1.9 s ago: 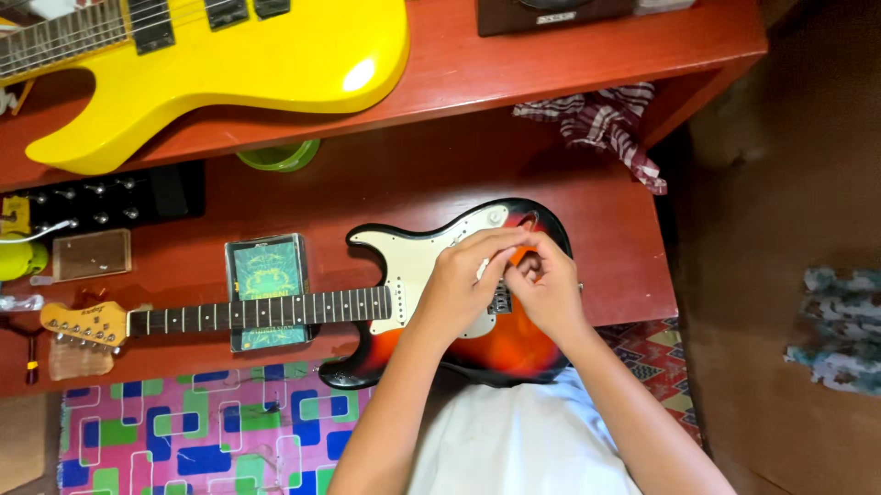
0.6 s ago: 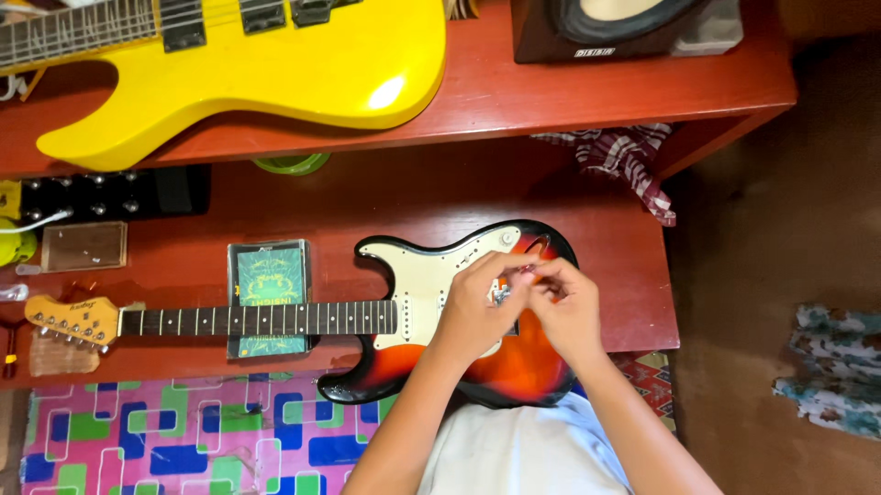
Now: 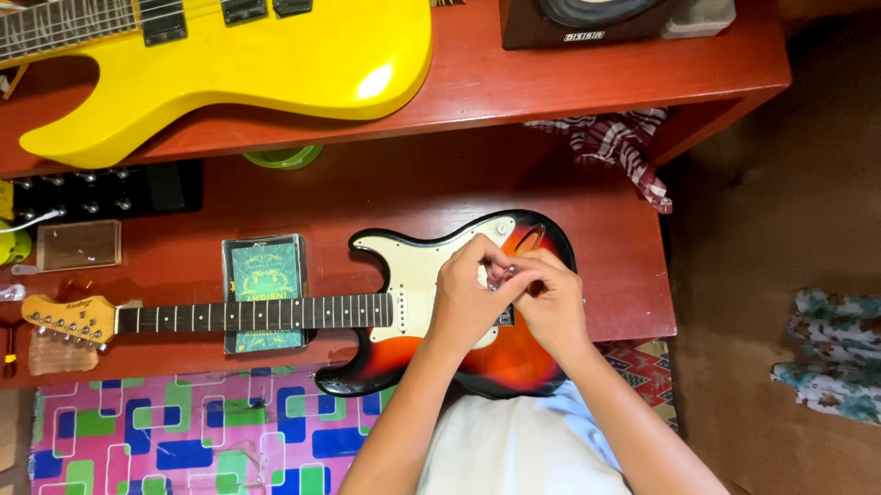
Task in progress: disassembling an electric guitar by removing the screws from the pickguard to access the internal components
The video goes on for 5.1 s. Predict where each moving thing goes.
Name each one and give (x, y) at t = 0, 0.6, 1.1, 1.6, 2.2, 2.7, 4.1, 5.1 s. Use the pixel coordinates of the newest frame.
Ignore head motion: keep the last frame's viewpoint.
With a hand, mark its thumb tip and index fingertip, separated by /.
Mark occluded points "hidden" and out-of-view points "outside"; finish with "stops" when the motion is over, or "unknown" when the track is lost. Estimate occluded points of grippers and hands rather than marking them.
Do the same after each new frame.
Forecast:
red-handled screwdriver: (511, 271) (530, 270) (535, 277) (529, 275) (529, 280) (525, 280) (507, 266) (584, 237)
left hand: (527, 276)/(512, 264) (482, 281)/(491, 262) (489, 296)/(493, 289) (490, 296)/(492, 289) (490, 294)/(493, 289) (491, 295)/(492, 290) (493, 292)/(490, 288) (488, 317)/(485, 309)
right hand: (503, 281)/(499, 265) (513, 278)/(510, 256) (526, 289)/(518, 279) (515, 284)/(513, 262) (524, 284)/(512, 269) (516, 290)/(508, 251) (497, 271)/(497, 238) (588, 222)/(578, 210)

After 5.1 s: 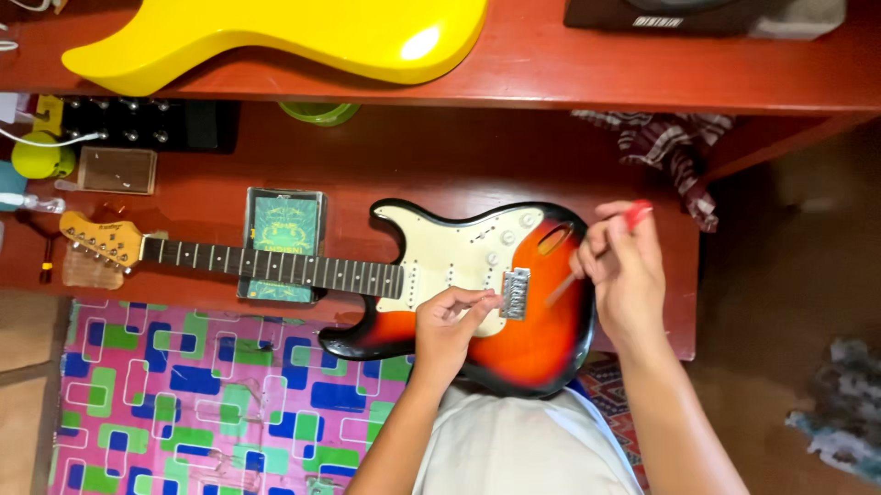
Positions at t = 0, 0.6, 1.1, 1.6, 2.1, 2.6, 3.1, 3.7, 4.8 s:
red-handled screwdriver: (613, 237) (299, 297) (166, 333) outside outside outside (199, 443) (444, 412) (527, 305)
small metal screw: (497, 298) (255, 283) (125, 323) outside hidden hidden hidden hidden hidden
left hand: (497, 302)/(494, 293) (247, 297)/(252, 304) (118, 342)/(129, 347) outside outside outside (157, 372)/(159, 370) (382, 354)/(383, 354) (497, 294)/(497, 288)
right hand: (620, 220)/(612, 207) (288, 312)/(292, 312) (144, 347)/(150, 345) outside outside outside (196, 436)/(213, 415) (440, 414)/(444, 401) (517, 302)/(518, 296)

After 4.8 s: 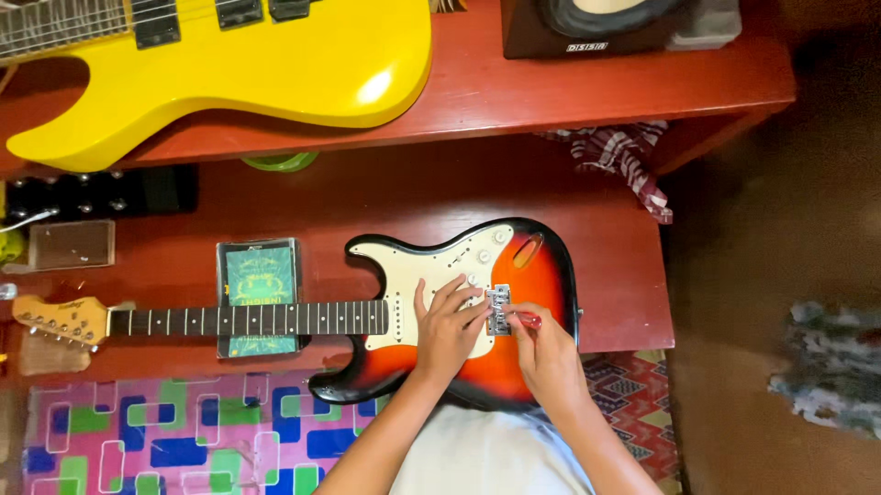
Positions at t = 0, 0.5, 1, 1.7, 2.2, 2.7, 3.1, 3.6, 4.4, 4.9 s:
red-handled screwdriver: (524, 319) (526, 314) (529, 305) (514, 299) (518, 281) (511, 260) (513, 292) (512, 282) (521, 297) (508, 294)
left hand: (492, 313)/(491, 306) (497, 314)/(495, 304) (496, 313)/(495, 304) (517, 306)/(525, 290) (522, 291)/(525, 278) (515, 276)/(495, 267) (510, 303)/(517, 288) (528, 300)/(512, 285) (534, 315)/(516, 294) (511, 308)/(521, 297)
right hand: (513, 318)/(514, 311) (512, 318)/(514, 310) (520, 307)/(520, 301) (510, 308)/(518, 298) (523, 300)/(529, 257) (501, 284)/(522, 246) (510, 298)/(510, 282) (515, 294)/(519, 270) (512, 301)/(511, 289) (510, 301)/(524, 266)

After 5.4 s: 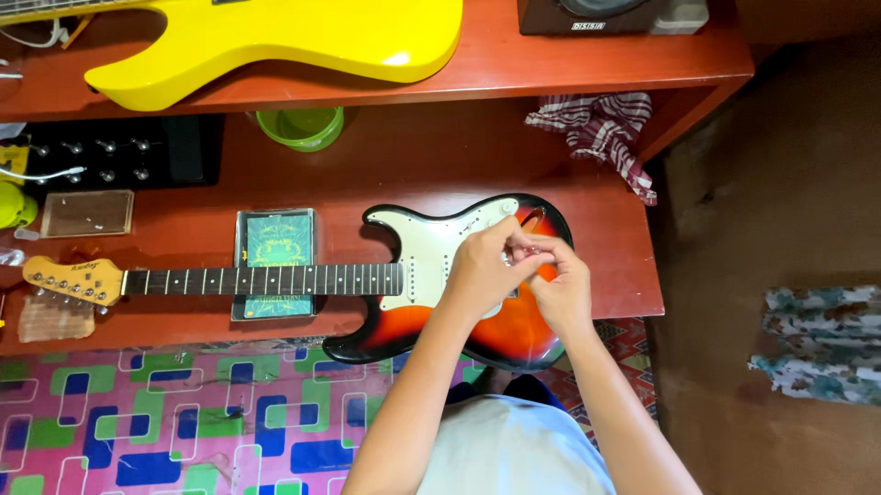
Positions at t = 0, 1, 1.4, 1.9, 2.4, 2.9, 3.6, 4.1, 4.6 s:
red-handled screwdriver: (529, 252) (523, 251) (541, 239) (533, 236) (537, 238) (529, 234) (534, 241) (543, 249) (533, 249)
left hand: (540, 257)/(533, 247) (536, 253)/(532, 243) (497, 260)/(501, 254) (494, 274)/(500, 269) stops
right hand: (519, 266)/(526, 247) (524, 267)/(526, 230) (528, 247)/(532, 220) (521, 245)/(522, 227) (525, 247)/(525, 236) (512, 240)/(510, 230) (517, 248)/(521, 228) (534, 256)/(533, 244) (526, 257)/(519, 241)

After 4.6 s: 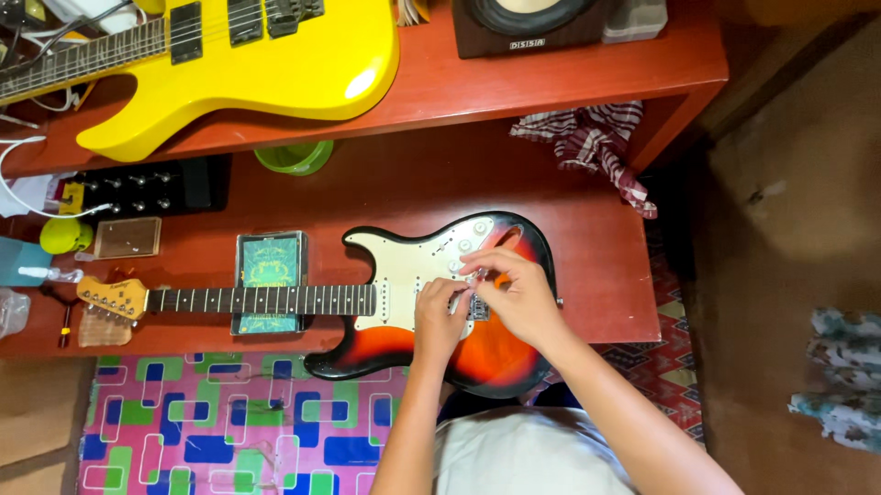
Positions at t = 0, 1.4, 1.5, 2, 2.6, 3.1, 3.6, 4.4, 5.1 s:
red-handled screwdriver: (480, 272) (473, 262) (470, 266) (468, 261) (468, 256) (489, 254) (530, 245) (258, 401) (41, 388)
small metal screw: hidden hidden hidden hidden hidden hidden hidden (231, 406) outside
left hand: (471, 293)/(471, 288) (466, 294)/(468, 290) (468, 295)/(469, 291) (467, 294)/(469, 292) (465, 295)/(469, 291) (467, 294)/(469, 290) (450, 298)/(455, 295) (224, 416)/(231, 409) outside
right hand: (475, 280)/(465, 265) (467, 268)/(455, 253) (468, 273)/(457, 261) (453, 268)/(449, 253) (457, 262)/(453, 249) (476, 256)/(473, 240) (560, 216)/(544, 200) (234, 411)/(237, 410) (25, 403)/(31, 405)

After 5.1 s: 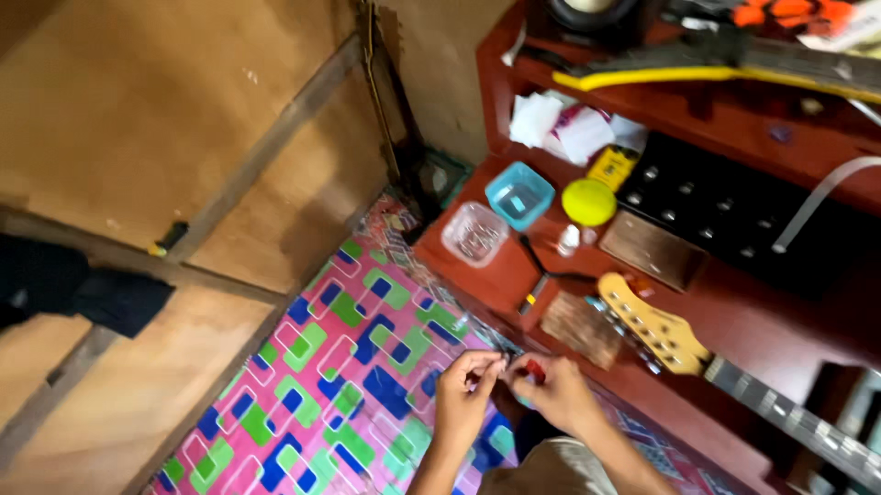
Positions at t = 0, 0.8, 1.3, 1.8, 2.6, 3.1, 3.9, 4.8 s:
red-handled screwdriver: (531, 370) (508, 241) outside outside outside outside outside outside
left hand: (498, 363)/(498, 359) (432, 260)/(433, 265) (603, 428)/(619, 437) outside outside outside outside outside
right hand: (507, 372)/(510, 378) (494, 239)/(488, 229) outside outside outside outside outside outside

